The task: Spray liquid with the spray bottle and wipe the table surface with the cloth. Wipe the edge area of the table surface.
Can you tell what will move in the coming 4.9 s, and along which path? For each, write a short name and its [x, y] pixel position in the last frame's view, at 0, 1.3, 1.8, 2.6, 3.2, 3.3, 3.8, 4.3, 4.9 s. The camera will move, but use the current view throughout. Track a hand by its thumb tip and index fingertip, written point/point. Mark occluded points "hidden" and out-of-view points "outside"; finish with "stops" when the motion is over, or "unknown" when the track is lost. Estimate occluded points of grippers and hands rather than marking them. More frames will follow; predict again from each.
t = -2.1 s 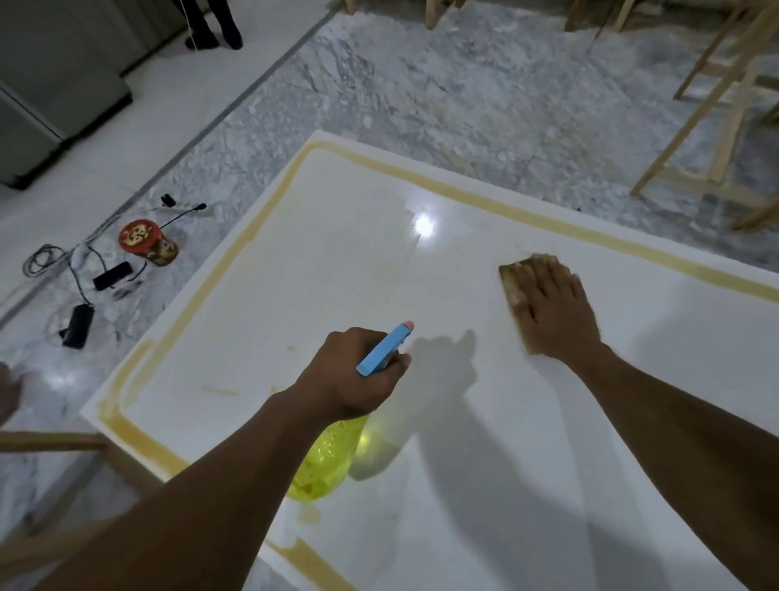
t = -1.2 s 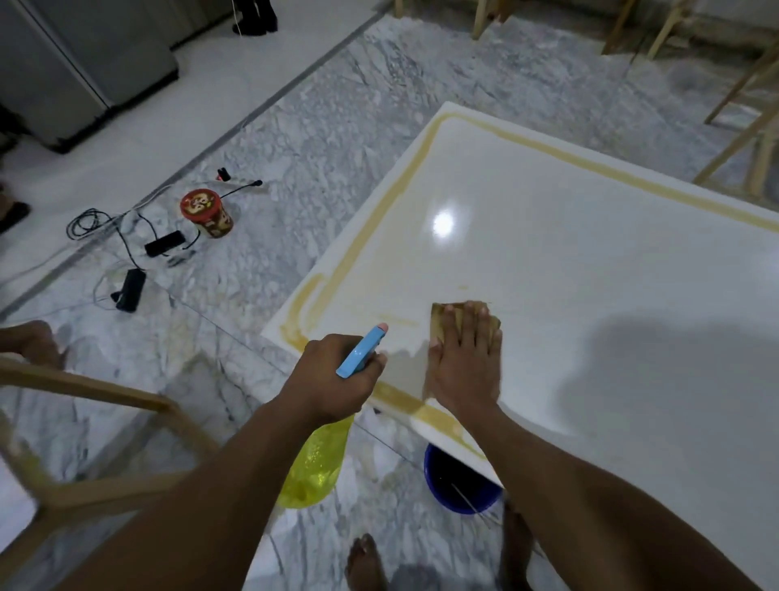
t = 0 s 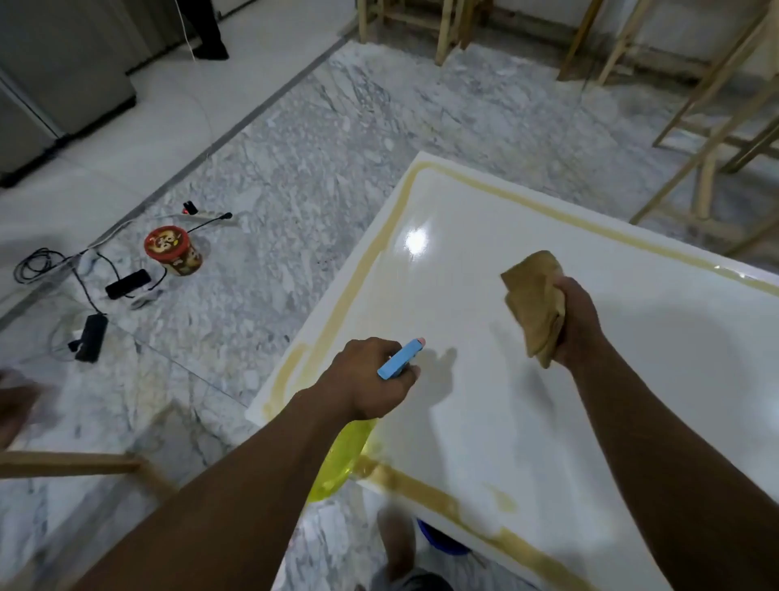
yellow spray bottle with blue nozzle: [346, 446] [170, 408] [248, 270] [286, 189] [297, 169] [309, 159] [326, 150] [307, 184] [234, 263]
folded tan cloth: [534, 305] [377, 371] [397, 233] [381, 206] [396, 192] [411, 167] [417, 154] [415, 190] [325, 330]
left hand: [416, 363]/[392, 380] [264, 336]/[244, 346] [326, 226]/[307, 233] [349, 196]/[341, 189] [362, 147]/[347, 155] [370, 136]/[357, 146] [380, 142]/[362, 139] [361, 177]/[350, 179] [292, 263]/[288, 268]
right hand: [551, 276]/[524, 278] [416, 353]/[378, 338] [433, 209]/[395, 204] [414, 199]/[385, 187] [411, 177]/[403, 188] [427, 152]/[422, 162] [409, 152]/[427, 150] [391, 185]/[411, 174] [303, 323]/[332, 303]

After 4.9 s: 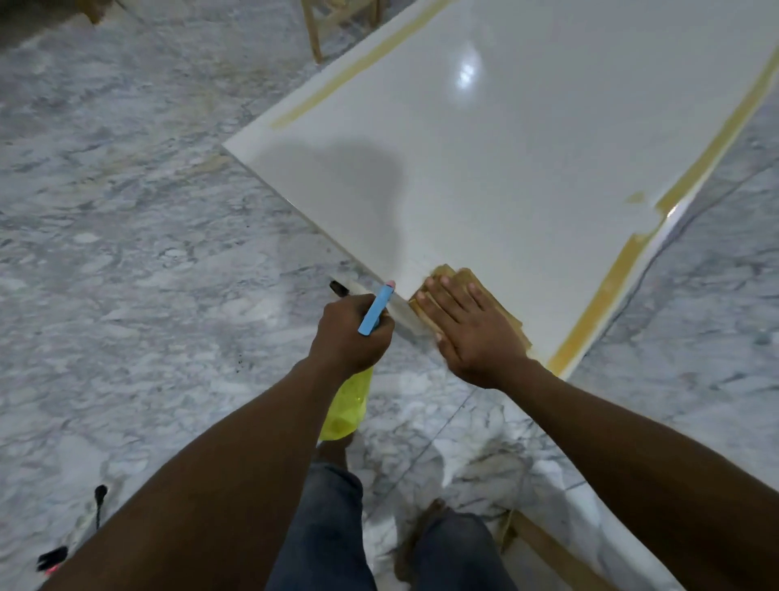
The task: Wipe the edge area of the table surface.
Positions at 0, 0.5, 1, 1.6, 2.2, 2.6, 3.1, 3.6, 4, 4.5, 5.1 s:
yellow spray bottle with blue nozzle: [349, 398] [440, 457] [430, 389] [388, 292] [519, 356] [558, 387] [732, 339] outside outside outside outside
folded tan cloth: [463, 307] [553, 391] [682, 335] [508, 205] [504, 210] [512, 248] [572, 236] [650, 271] [576, 341] [542, 377] [613, 291]
left hand: [385, 315]/[379, 327] [486, 369]/[473, 385] [492, 297]/[474, 314] [427, 208]/[418, 224] [481, 257]/[489, 268] [512, 289]/[512, 303] [645, 263]/[662, 281] [721, 314]/[725, 334] [721, 356]/[736, 368] [692, 366]/[719, 376] [718, 303]/[743, 313]
right hand: [442, 333]/[427, 294] [562, 424]/[529, 386] [727, 292]/[667, 292] [539, 160]/[492, 184] [505, 159]/[481, 201] [506, 201]/[483, 253] [561, 199]/[549, 247] [618, 249]/[641, 273] [585, 333]/[557, 354] [573, 387]/[530, 405] [630, 305]/[604, 322]

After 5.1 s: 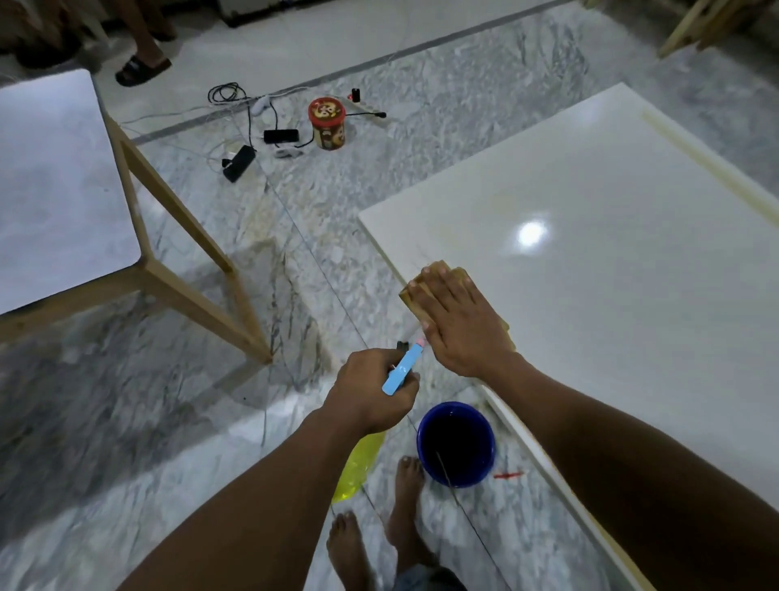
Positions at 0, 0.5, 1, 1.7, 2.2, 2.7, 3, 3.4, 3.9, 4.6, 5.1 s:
yellow spray bottle with blue nozzle: [362, 457] [416, 551] outside outside outside outside outside [335, 504] [352, 262] [448, 74] [453, 83]
folded tan cloth: [446, 305] [508, 383] [643, 532] outside [730, 455] [603, 528] [580, 528] [496, 424] [465, 201] [585, 83] [616, 78]
left hand: [412, 372]/[395, 388] [468, 452]/[447, 469] [599, 579]/outside outside [577, 554]/[563, 565] [556, 558]/[541, 574] [531, 521]/[513, 540] [424, 403]/[410, 421] [422, 221]/[401, 225] [503, 49]/[486, 44] [499, 70]/[487, 60]
right hand: [429, 318]/[418, 283] [490, 402]/[477, 362] [616, 559]/[600, 502] outside/[720, 573] [734, 438]/[711, 405] [577, 540]/[552, 494] [625, 492]/[579, 480] [530, 403]/[480, 383] [496, 172]/[463, 176] [598, 62]/[594, 75] [579, 101]/[589, 103]

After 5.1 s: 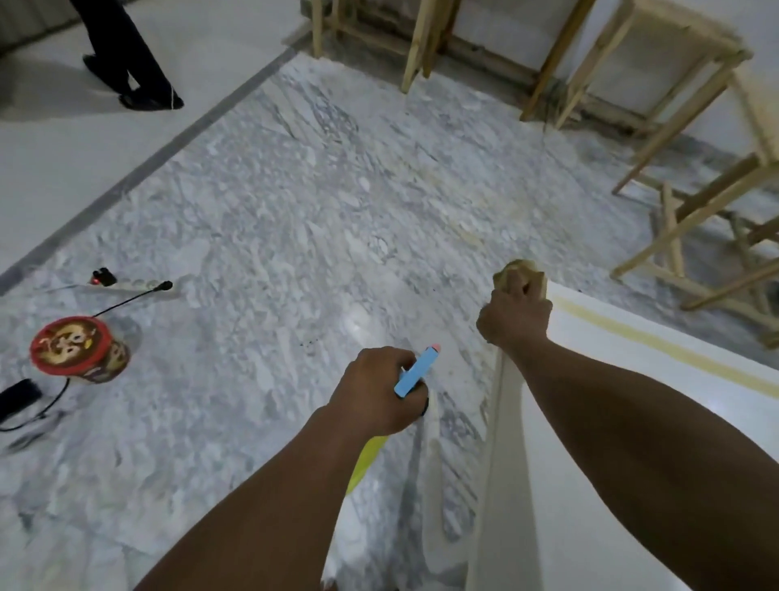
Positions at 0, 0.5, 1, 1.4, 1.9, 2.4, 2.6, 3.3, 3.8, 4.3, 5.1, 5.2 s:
yellow spray bottle with blue nozzle: [369, 455] [379, 555] outside outside outside outside outside outside hidden hidden outside outside
folded tan cloth: [519, 279] [513, 345] [491, 559] outside outside outside outside outside outside outside outside outside
left hand: [416, 382]/[399, 392] [424, 457]/[411, 479] outside outside outside outside outside outside unknown
right hand: [492, 317]/[497, 306] [493, 393]/[494, 365] outside outside outside outside outside outside outside outside outside outside

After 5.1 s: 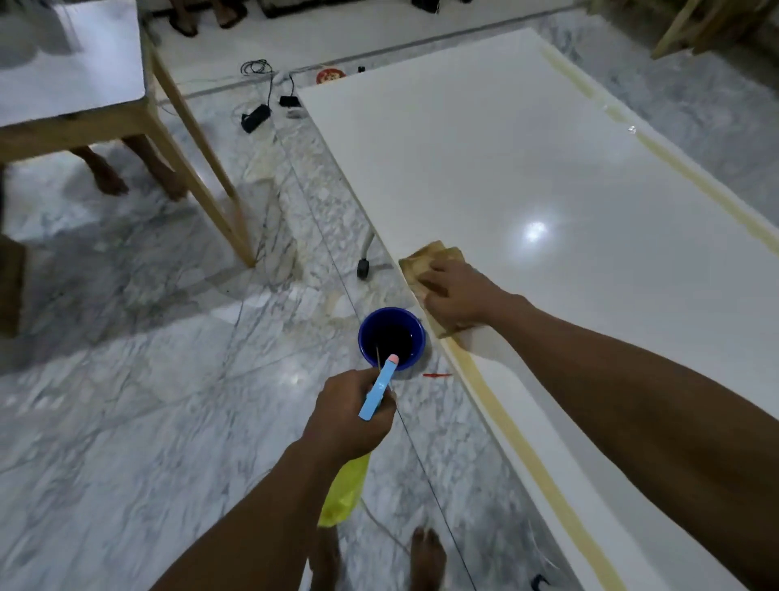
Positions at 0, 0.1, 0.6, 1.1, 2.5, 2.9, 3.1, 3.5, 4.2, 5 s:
yellow spray bottle with blue nozzle: [348, 480] [355, 493] [375, 517] outside outside outside outside outside [234, 431] [240, 172]
folded tan cloth: [428, 274] [426, 280] [438, 310] [495, 403] outside outside outside outside [354, 312] [293, 69]
left hand: [387, 394]/[382, 404] [392, 403]/[389, 412] [422, 433]/[410, 441] [460, 512]/[445, 521] outside outside outside outside [284, 356]/[275, 361] [263, 132]/[260, 135]
right hand: [427, 294]/[422, 286] [423, 281]/[421, 273] [433, 338]/[428, 303] [488, 434]/[484, 391] outside outside outside outside [374, 275]/[346, 294] [300, 81]/[297, 73]

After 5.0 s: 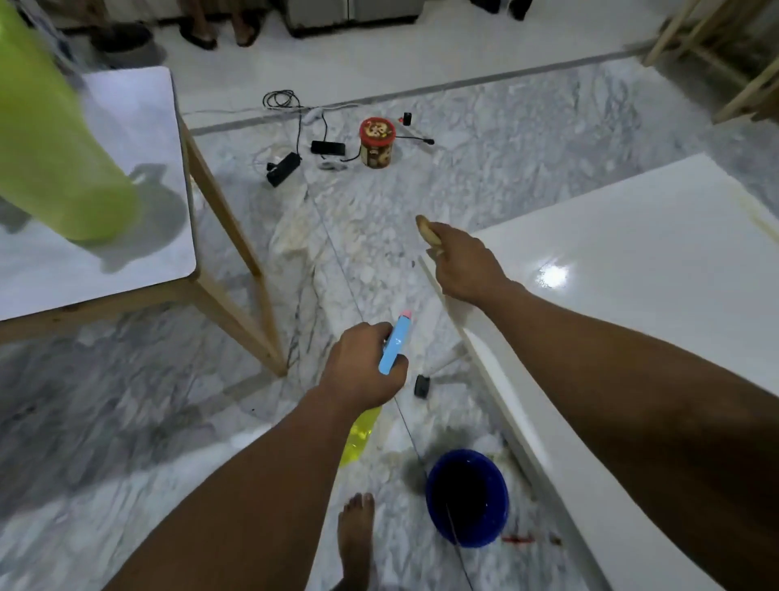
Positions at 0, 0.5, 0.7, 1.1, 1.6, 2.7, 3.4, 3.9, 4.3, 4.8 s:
yellow spray bottle with blue nozzle: [362, 429] [351, 419] [362, 444] [429, 564] outside hidden hidden hidden hidden hidden
folded tan cloth: [428, 232] [438, 256] [455, 287] [514, 387] outside outside hidden hidden hidden hidden
left hand: [395, 353]/[387, 351] [385, 352]/[377, 351] [401, 376]/[390, 376] [473, 481]/[461, 476] outside outside unknown
right hand: [443, 256]/[431, 232] [439, 294]/[417, 255] [462, 331]/[436, 290] [515, 435]/[493, 390] outside outside unknown

